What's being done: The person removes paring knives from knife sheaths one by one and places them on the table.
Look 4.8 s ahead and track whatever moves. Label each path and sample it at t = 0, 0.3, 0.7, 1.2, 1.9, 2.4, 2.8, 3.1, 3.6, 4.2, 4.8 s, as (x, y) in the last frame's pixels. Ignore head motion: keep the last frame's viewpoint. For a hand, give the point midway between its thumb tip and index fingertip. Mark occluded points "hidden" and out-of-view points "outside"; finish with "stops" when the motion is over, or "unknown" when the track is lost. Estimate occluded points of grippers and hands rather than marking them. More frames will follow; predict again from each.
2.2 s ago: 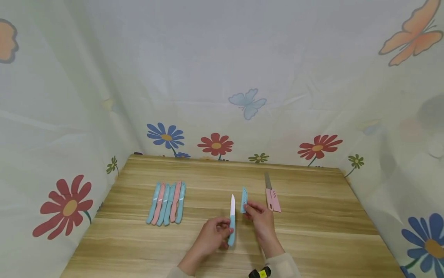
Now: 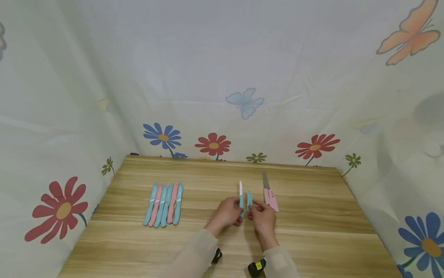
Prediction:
blue-handled paring knife: (241, 200) (244, 197) (247, 195) (249, 194) stops
left hand: (246, 203) (248, 201) (249, 198) (250, 196) (251, 195) (253, 194) (253, 194) (252, 193) (246, 201) (224, 211) (196, 211)
right hand: (253, 202) (254, 201) (256, 199) (258, 199) (259, 198) (259, 198) (260, 198) (259, 198) (254, 203) (230, 210) (210, 213)

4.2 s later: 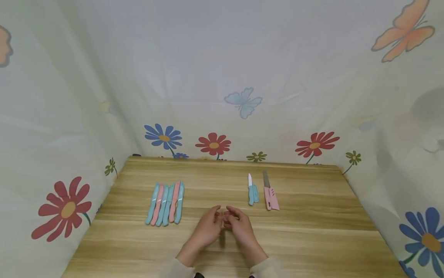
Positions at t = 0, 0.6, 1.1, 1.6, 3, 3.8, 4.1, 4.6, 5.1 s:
blue-handled paring knife: (180, 204) (180, 204) (180, 204) (182, 205) (198, 213) (219, 216) (224, 218) (227, 217) (228, 217)
blue knife sheath: (181, 191) (181, 191) (181, 191) (182, 192) (196, 198) (219, 198) (224, 200) (227, 199) (228, 199)
left hand: (225, 209) (197, 209) (190, 209) (191, 207) (198, 210) (223, 219) (227, 221) (230, 221) (231, 221)
right hand: (231, 208) (211, 211) (199, 210) (194, 211) (208, 216) (224, 219) (228, 221) (231, 221) (232, 221)

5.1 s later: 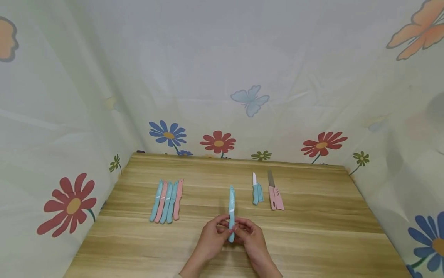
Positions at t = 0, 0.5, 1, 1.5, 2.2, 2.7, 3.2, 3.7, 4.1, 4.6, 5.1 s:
blue-handled paring knife: (232, 216) (232, 218) (231, 218) (235, 223) (235, 224) (235, 224) (236, 226) (238, 230) (238, 231) (234, 225) (232, 220)
blue knife sheath: (232, 198) (233, 198) (231, 199) (235, 203) (235, 204) (236, 203) (237, 201) (240, 194) (245, 189) (243, 198) (239, 209)
left hand: (235, 221) (237, 223) (236, 223) (238, 228) (239, 231) (240, 232) (240, 233) (241, 237) (241, 238) (238, 232) (237, 226)
right hand: (236, 220) (237, 222) (237, 218) (239, 206) (238, 206) (239, 204) (240, 201) (243, 195) (248, 192) (246, 200) (242, 209)

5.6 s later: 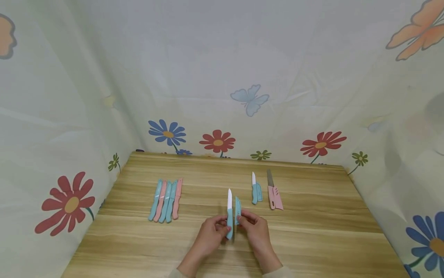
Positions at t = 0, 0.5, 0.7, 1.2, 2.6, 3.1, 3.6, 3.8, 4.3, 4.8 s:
blue-handled paring knife: (230, 214) (230, 205) (232, 203) (235, 196) (238, 186) stops
blue knife sheath: (238, 210) (242, 205) (243, 203) (244, 194) stops
left hand: (234, 220) (235, 211) (237, 207) (239, 200) (240, 191) (241, 190) (240, 191) (239, 193) (227, 199) (211, 204)
right hand: (241, 211) (246, 207) (247, 204) (249, 196) (246, 192) (246, 196) (247, 195) (243, 198) (229, 204) (214, 206)

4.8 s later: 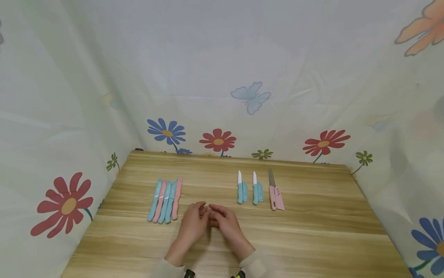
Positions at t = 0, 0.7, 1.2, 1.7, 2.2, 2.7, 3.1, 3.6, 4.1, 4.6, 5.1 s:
pink-handled paring knife: (177, 200) (177, 200) (178, 201) (183, 206) (187, 208) (198, 212) (213, 215) (224, 216) (229, 218) stops
pink knife sheath: (179, 187) (179, 187) (179, 189) (185, 194) (187, 195) (197, 195) (213, 197) (225, 199) (230, 199) stops
left hand: (211, 205) (191, 205) (190, 205) (187, 205) (189, 205) (202, 210) (216, 213) (227, 215) (232, 217) stops
right hand: (215, 206) (202, 204) (193, 207) (194, 210) (198, 211) (207, 210) (217, 213) (227, 214) (233, 217) stops

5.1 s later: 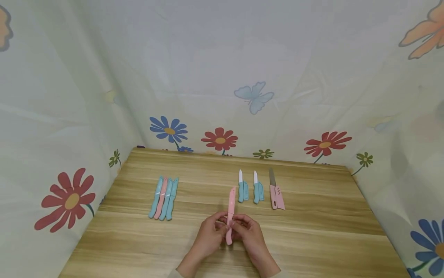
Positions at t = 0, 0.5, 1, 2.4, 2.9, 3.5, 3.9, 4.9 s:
pink-handled paring knife: (230, 218) (231, 219) (231, 220) (231, 221) (230, 222) (230, 223) (230, 225) (224, 210)
pink knife sheath: (232, 199) (233, 201) (233, 201) (234, 199) (234, 195) (235, 190) (243, 186) (242, 189)
left hand: (233, 217) (233, 219) (235, 222) (234, 222) (233, 223) (234, 224) (233, 227) (227, 212)
right hand: (234, 216) (238, 203) (239, 202) (239, 196) (239, 194) (240, 189) (247, 184) (247, 188)

